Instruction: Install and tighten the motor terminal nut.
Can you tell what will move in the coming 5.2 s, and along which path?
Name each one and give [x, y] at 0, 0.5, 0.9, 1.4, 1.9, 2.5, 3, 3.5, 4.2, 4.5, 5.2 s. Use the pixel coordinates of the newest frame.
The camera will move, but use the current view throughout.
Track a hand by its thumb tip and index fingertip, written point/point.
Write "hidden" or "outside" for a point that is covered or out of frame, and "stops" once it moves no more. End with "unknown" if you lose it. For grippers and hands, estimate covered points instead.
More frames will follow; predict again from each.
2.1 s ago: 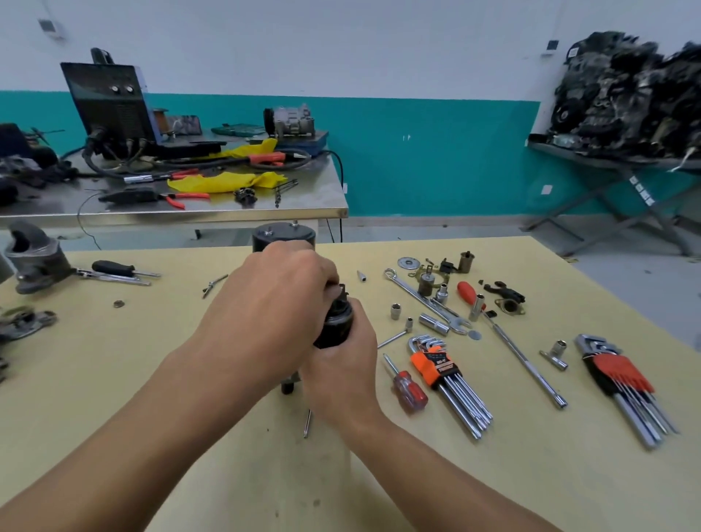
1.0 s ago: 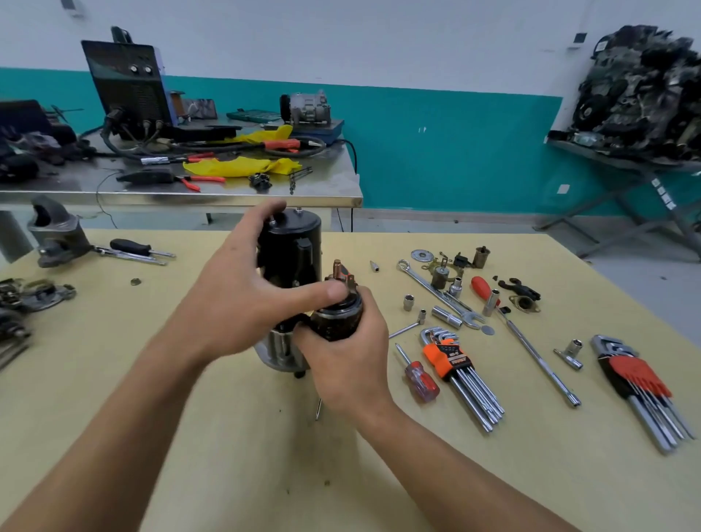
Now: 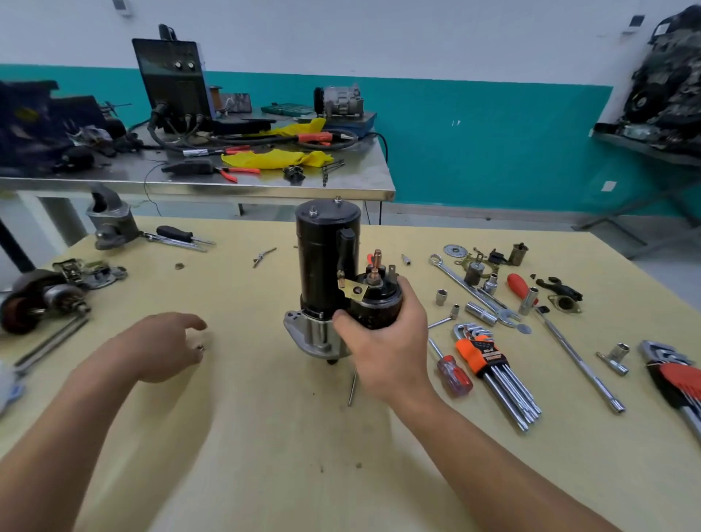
black starter motor: [337, 283] [321, 288] [328, 300] [332, 303] [330, 297] [334, 286] [335, 285] [334, 282] [335, 280] [338, 278] [345, 279]
small terminal nut: [200, 349] [241, 173] [374, 261] [379, 264] [372, 260] [370, 250] [373, 252] [371, 256] [377, 259] [381, 262] [391, 256]
left hand: [201, 350]/[200, 326] [246, 176]/[251, 170] [378, 258]/[374, 259] [372, 263]/[390, 266] [375, 264]/[388, 187] [337, 201]/[348, 214] [339, 195]/[351, 212] [337, 196]/[350, 212] [340, 195]/[356, 206] [341, 193]/[340, 177] [344, 226]/[342, 226]
right hand: [335, 312]/[356, 288] [325, 321]/[344, 289] [324, 325]/[347, 290] [327, 323]/[349, 288] [328, 325]/[346, 292] [337, 299]/[358, 252] [344, 292]/[367, 236] [344, 298]/[365, 249] [345, 290]/[361, 247] [351, 289]/[366, 249] [376, 282]/[402, 241]

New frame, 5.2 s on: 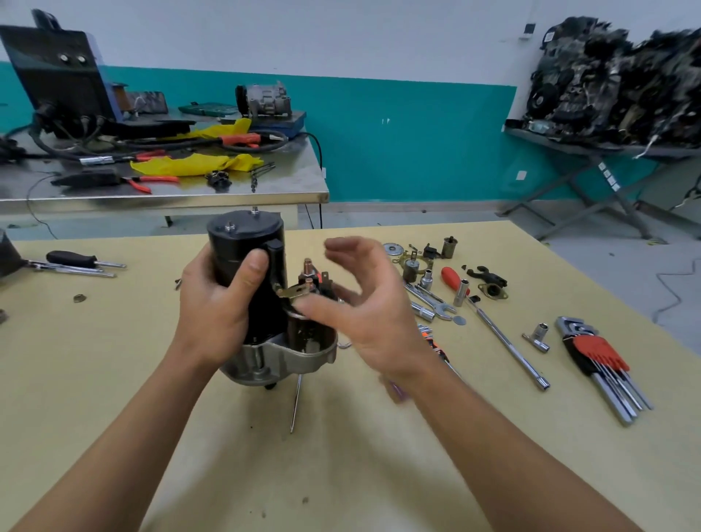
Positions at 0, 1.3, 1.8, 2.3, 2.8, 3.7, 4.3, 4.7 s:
black starter motor: [267, 302] [243, 316] [246, 318] [247, 317] [247, 317] [252, 317] [260, 318] [229, 311]
small terminal nut: [309, 276] [277, 273] hidden hidden hidden hidden hidden hidden
short chrome socket: hidden [293, 250] [297, 281] [295, 290] [297, 281] [293, 268] [305, 280] [271, 266]
left hand: [256, 245]/[261, 241] [255, 284]/[227, 248] [263, 283]/[235, 244] [264, 280]/[234, 240] [265, 282]/[235, 242] [269, 287]/[238, 249] [279, 290]/[247, 243] [250, 289]/[213, 235]
right hand: [301, 301]/[328, 252] [285, 254]/[283, 240] [287, 266]/[288, 271] [263, 251]/[312, 261] [264, 254]/[334, 251] [281, 257]/[288, 266] [279, 263]/[321, 257] [254, 226]/[316, 257]

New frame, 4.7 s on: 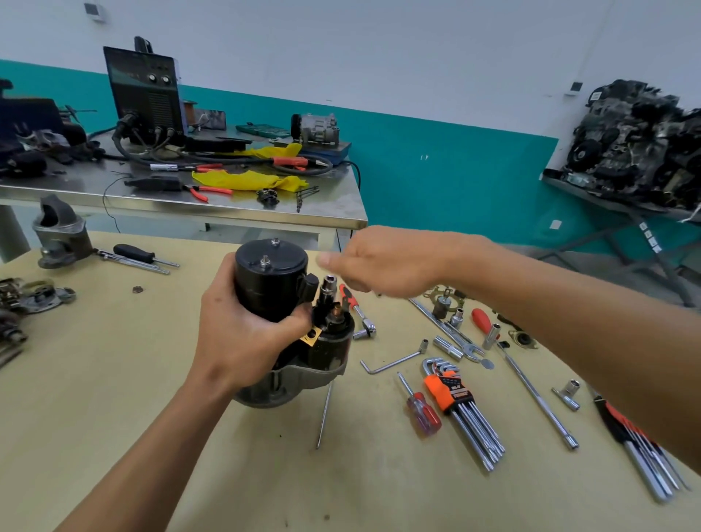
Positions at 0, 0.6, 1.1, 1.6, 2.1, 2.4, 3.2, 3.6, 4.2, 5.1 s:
black starter motor: [287, 322] [267, 312] [267, 314] [274, 316] [280, 316] [279, 317] [273, 315] [265, 317] [271, 314] [297, 322]
red-handled ratchet wrench: [356, 308] [354, 321] [402, 319] [400, 293] [370, 267] [384, 279] [338, 274] [333, 274] [332, 262] [411, 318]
short chrome socket: [329, 287] [306, 276] [308, 278] [316, 283] [323, 285] [322, 286] [312, 282] [309, 295] [308, 286] [386, 324]
small chrome socket: [359, 335] [346, 319] [361, 336] [379, 355] stops
left hand: [308, 305]/[282, 253] [285, 297]/[263, 250] [288, 296]/[266, 250] [295, 303]/[275, 253] [302, 308]/[281, 252] [305, 308]/[281, 252] [295, 299]/[268, 251] [283, 307]/[278, 258] [291, 297]/[261, 253] [325, 318]/[297, 263]
right hand: [318, 250]/[368, 285] [360, 323]/[355, 320] [357, 306]/[364, 330] [351, 263]/[371, 293] [312, 241]/[354, 275] [311, 244]/[350, 283] [308, 238]/[342, 271] [298, 271]/[315, 277] [303, 264]/[334, 286] [392, 305]/[393, 327]

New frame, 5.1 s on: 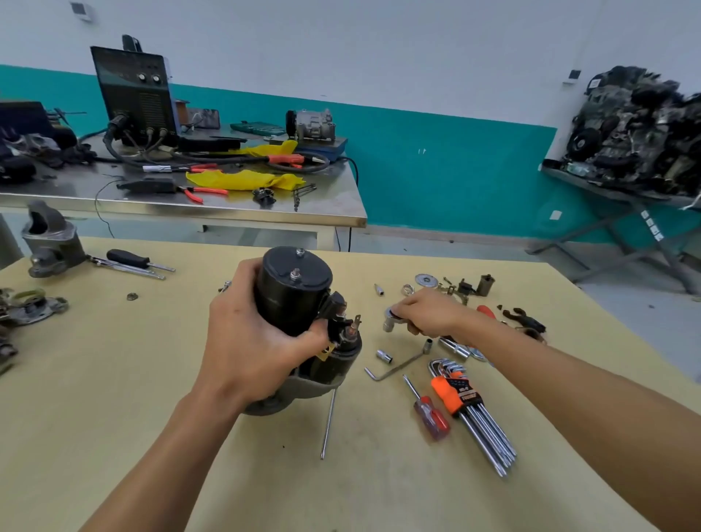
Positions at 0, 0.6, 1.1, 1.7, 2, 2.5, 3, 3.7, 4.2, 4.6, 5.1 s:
black starter motor: [296, 329] [311, 341] [310, 340] [290, 340] [280, 342] [280, 342] [279, 342] [279, 342] [279, 342] [278, 342] [277, 347]
red-handled ratchet wrench: [414, 318] [453, 325] [487, 330] [381, 308] [363, 322] [413, 330] [386, 321] [379, 321] [423, 343] [392, 346] [389, 356]
deep chrome socket: [453, 347] [453, 347] [448, 337] [378, 336] [363, 346] [364, 340] [364, 340] [361, 339] [355, 329] [338, 352] [337, 368]
left hand: [326, 324]/[294, 267] [345, 356]/[327, 292] [346, 344]/[329, 285] [328, 344]/[309, 289] [318, 343]/[298, 291] [319, 342]/[297, 290] [318, 341]/[297, 290] [320, 343]/[298, 291] [318, 344]/[295, 285] [316, 349]/[297, 285] [314, 361]/[307, 288]
right hand: [395, 305]/[396, 327] [414, 283]/[449, 305] [466, 346]/[463, 347] [367, 324]/[381, 324] [352, 341]/[368, 334] [369, 304]/[378, 322] [362, 304]/[366, 324] [357, 311]/[353, 321] [356, 302]/[364, 312] [345, 344]/[350, 340] [350, 369]/[355, 352]

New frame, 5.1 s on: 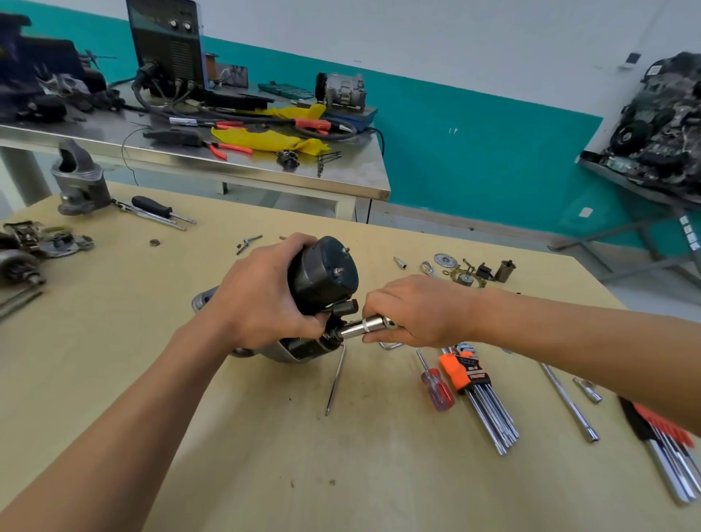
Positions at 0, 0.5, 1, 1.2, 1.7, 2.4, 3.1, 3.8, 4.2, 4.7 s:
red-handled ratchet wrench: [403, 326] [436, 346] [431, 302] [422, 303] [462, 283] [449, 304] [442, 307] [441, 313] [436, 317] [430, 314]
deep chrome socket: [352, 329] [362, 321] [389, 291] [380, 301] stops
right hand: [362, 334]/[369, 319] [363, 304]/[375, 319] [401, 272]/[390, 282] [386, 277]/[378, 290] [419, 262]/[417, 273] [410, 286]/[410, 294] [397, 271]/[405, 288] [423, 286]/[415, 290] [418, 288]/[410, 292] [412, 289]/[401, 290]

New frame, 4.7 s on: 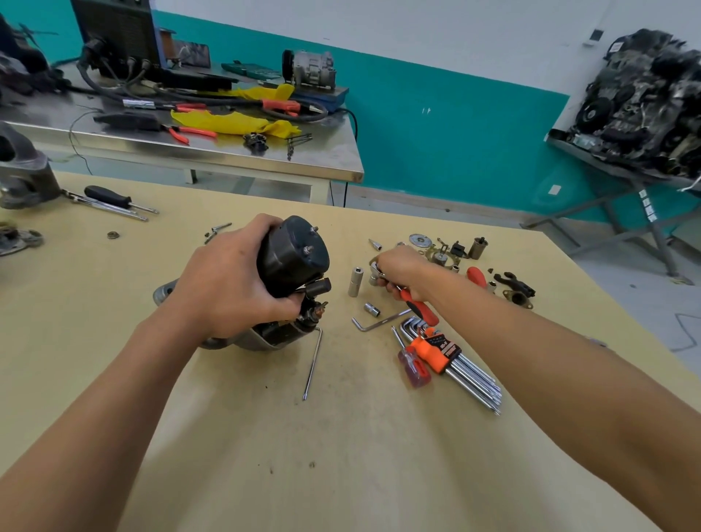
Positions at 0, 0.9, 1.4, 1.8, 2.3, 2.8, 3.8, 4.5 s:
black starter motor: [264, 287] [265, 286] [266, 288] [263, 290] [259, 289] [256, 290] [264, 276] [268, 304]
red-handled ratchet wrench: [405, 294] [359, 309] [363, 321] [372, 345] [368, 355] [358, 337] [376, 360] [363, 368]
short chrome socket: [375, 277] [315, 309] [315, 313] [310, 317] [307, 320] [305, 322] [366, 298] [345, 313]
left hand: [303, 300]/[293, 230] [301, 302]/[298, 230] [302, 301]/[301, 234] [301, 303]/[298, 235] [303, 300]/[290, 229] [293, 309]/[294, 232] [303, 257]/[284, 243] [325, 286]/[290, 279]
right hand: [387, 270]/[376, 271] [321, 309]/[326, 309] [321, 315]/[338, 304] [317, 315]/[333, 311] [309, 299]/[324, 315] [302, 323]/[319, 315] [365, 274]/[370, 316] [345, 292]/[358, 304]

